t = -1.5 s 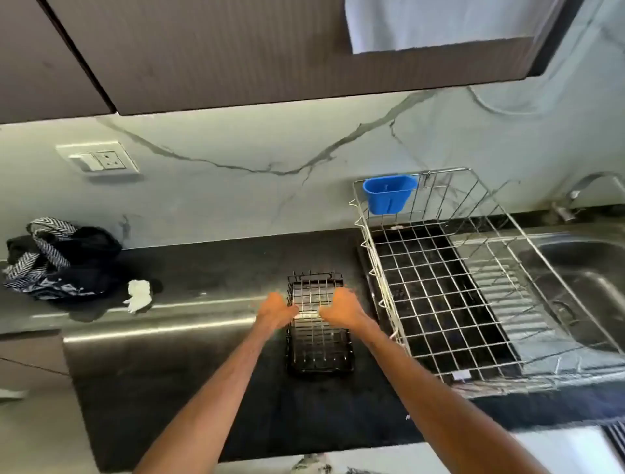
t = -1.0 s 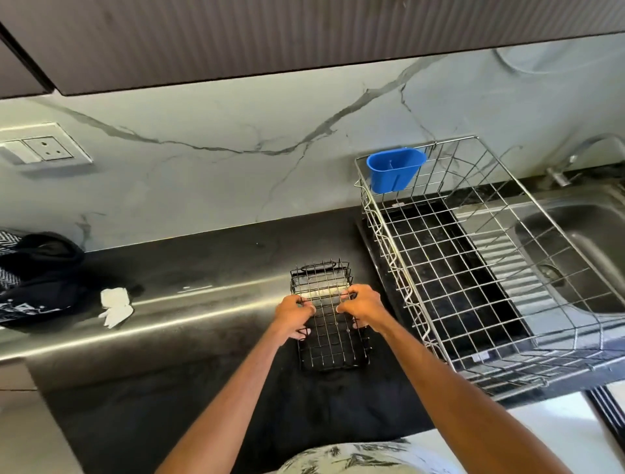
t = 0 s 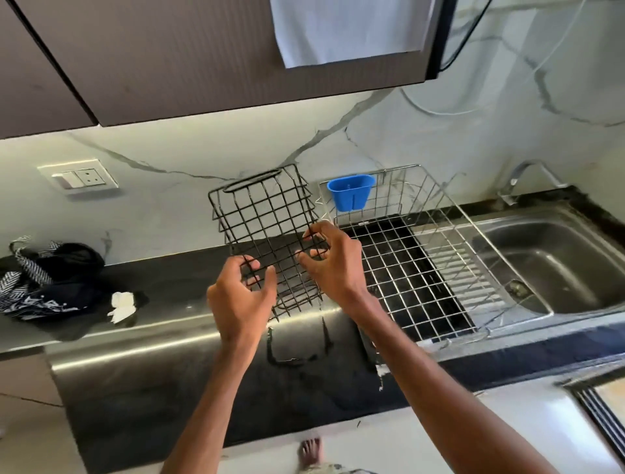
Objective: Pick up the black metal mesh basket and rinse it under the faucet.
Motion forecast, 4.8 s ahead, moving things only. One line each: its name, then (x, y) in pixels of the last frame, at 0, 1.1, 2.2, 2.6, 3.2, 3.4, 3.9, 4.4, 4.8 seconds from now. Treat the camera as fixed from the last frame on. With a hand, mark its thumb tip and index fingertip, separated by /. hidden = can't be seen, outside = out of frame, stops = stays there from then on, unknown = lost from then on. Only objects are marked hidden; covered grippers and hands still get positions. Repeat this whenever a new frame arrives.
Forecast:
black wire mesh basket: (270, 239) (475, 181) (589, 182) (558, 198) (567, 221) (567, 227) (576, 228) (558, 226) (553, 230)
left hand: (272, 267)/(255, 259) (461, 221)/(444, 207) (592, 202)/(537, 194) (563, 212)/(511, 207) (577, 198)/(509, 219) (567, 200)/(499, 221) (551, 205)/(530, 216) (541, 211)/(529, 225) (548, 217)/(512, 235)
right hand: (299, 253)/(307, 236) (498, 214)/(511, 201) (624, 196)/outside (588, 203)/(585, 184) (578, 212)/(567, 198) (580, 223)/(567, 209) (591, 236)/(581, 224) (578, 232)/(568, 214) (573, 238)/(565, 223)

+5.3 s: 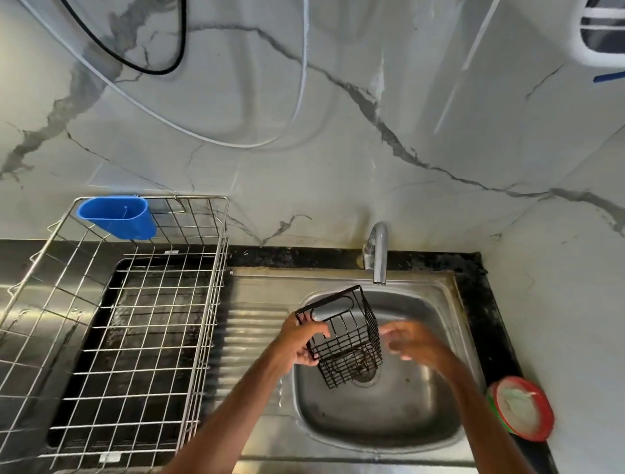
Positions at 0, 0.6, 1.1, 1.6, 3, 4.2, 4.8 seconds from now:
black wire mesh basket: (343, 336) (348, 320) (355, 322) (351, 318) (369, 324) (353, 318) (384, 333)
left hand: (334, 339)/(316, 322) (341, 320)/(323, 304) (349, 324)/(334, 301) (346, 319)/(333, 298) (369, 307)/(357, 295) (360, 309)/(345, 285) (372, 299)/(371, 296)
right hand: (387, 351)/(384, 335) (372, 268)/(376, 270) (370, 270)/(373, 267) (356, 261)/(370, 263) (366, 302)/(365, 283) (379, 298)/(386, 283) (385, 297)/(375, 302)

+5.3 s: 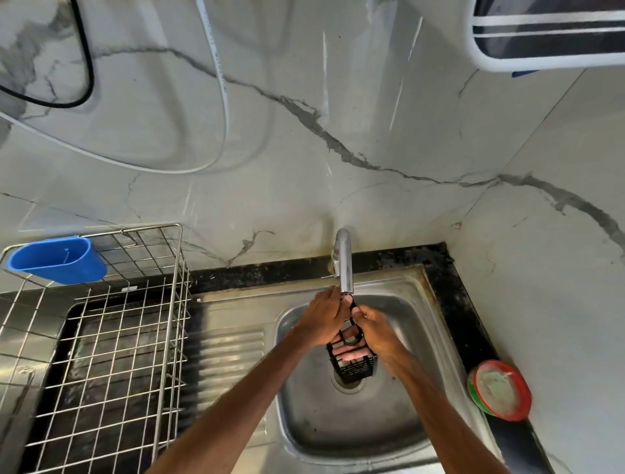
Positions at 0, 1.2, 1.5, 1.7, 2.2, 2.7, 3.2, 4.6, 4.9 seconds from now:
black wire mesh basket: (352, 344) (343, 331) (332, 337) (322, 331) (320, 331) (326, 341) (320, 339) (324, 337) (333, 327)
left hand: (345, 302)/(340, 298) (327, 285)/(333, 295) (327, 287)/(335, 295) (320, 292)/(330, 300) (305, 291)/(319, 297) (315, 302)/(328, 311) (315, 298)/(328, 314) (295, 310)/(306, 321) (301, 311)/(300, 313)
right hand: (354, 309)/(342, 318) (336, 282)/(344, 295) (330, 290)/(337, 289) (346, 286)/(340, 279) (319, 343)/(327, 307) (332, 294)/(337, 290) (320, 295)/(332, 274) (342, 299)/(338, 302) (331, 308)/(336, 307)

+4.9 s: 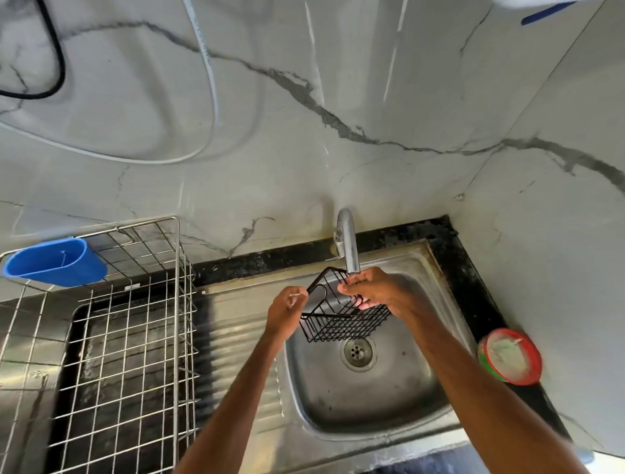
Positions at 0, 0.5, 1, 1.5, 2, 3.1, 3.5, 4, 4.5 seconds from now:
black wire mesh basket: (342, 309) (372, 304) (368, 298) (360, 309) (349, 304) (343, 306) (335, 306) (335, 307) (329, 310)
left hand: (308, 295)/(307, 298) (343, 290)/(332, 297) (351, 300)/(319, 286) (338, 296)/(318, 300) (327, 291)/(309, 294) (328, 298)/(304, 295) (320, 294)/(298, 305) (315, 300)/(295, 307) (312, 308)/(296, 310)
right hand: (339, 290)/(343, 288) (348, 292)/(352, 287) (344, 291)/(349, 285) (328, 314)/(332, 282) (321, 307)/(321, 276) (329, 292)/(328, 265) (315, 310)/(310, 283) (307, 307)/(309, 276) (345, 282)/(359, 269)

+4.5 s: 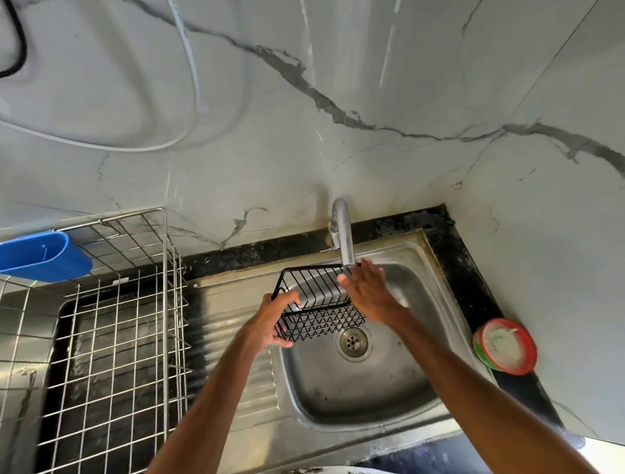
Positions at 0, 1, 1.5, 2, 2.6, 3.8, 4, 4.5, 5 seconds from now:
black wire mesh basket: (324, 303) (330, 292) (337, 294) (323, 301) (323, 297) (337, 302) (337, 303) (343, 302) (350, 302)
left hand: (306, 301)/(291, 302) (319, 280)/(300, 294) (322, 263)/(308, 286) (310, 282)/(296, 293) (304, 283)/(288, 298) (308, 280)/(301, 291) (308, 294)/(302, 304) (314, 291)/(302, 309) (319, 275)/(303, 303)
right hand: (340, 274)/(355, 260) (346, 267)/(345, 267) (321, 292)/(319, 260) (363, 273)/(366, 273) (333, 285)/(329, 261) (369, 288)/(377, 285) (366, 288)/(382, 282) (373, 283)/(385, 284) (314, 294)/(319, 265)

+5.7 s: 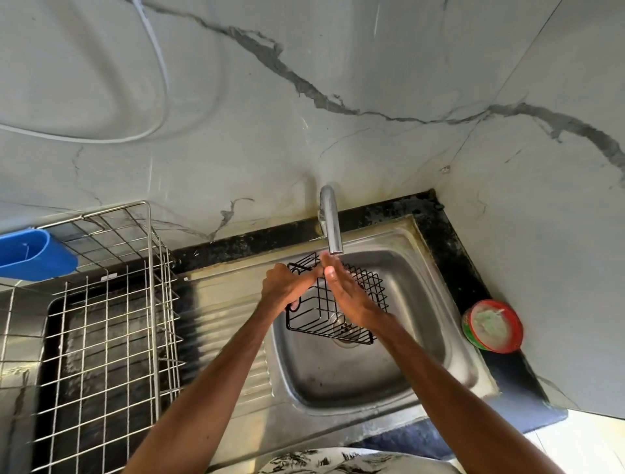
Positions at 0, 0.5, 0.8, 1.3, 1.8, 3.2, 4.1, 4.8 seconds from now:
black wire mesh basket: (337, 298) (337, 287) (330, 288) (315, 286) (310, 280) (359, 260) (365, 244) (338, 263)
left hand: (323, 266)/(299, 290) (323, 254)/(299, 282) (318, 263)/(298, 286) (296, 270)/(285, 297) (285, 269)/(275, 294) (322, 255)/(316, 261) (328, 240)/(323, 244) (303, 263)/(301, 267)
right hand: (327, 270)/(323, 251) (328, 282)/(324, 255) (358, 282)/(362, 260) (350, 265)/(358, 245) (343, 268)/(351, 243) (327, 278)/(346, 242) (306, 294)/(326, 255) (297, 326)/(314, 280)

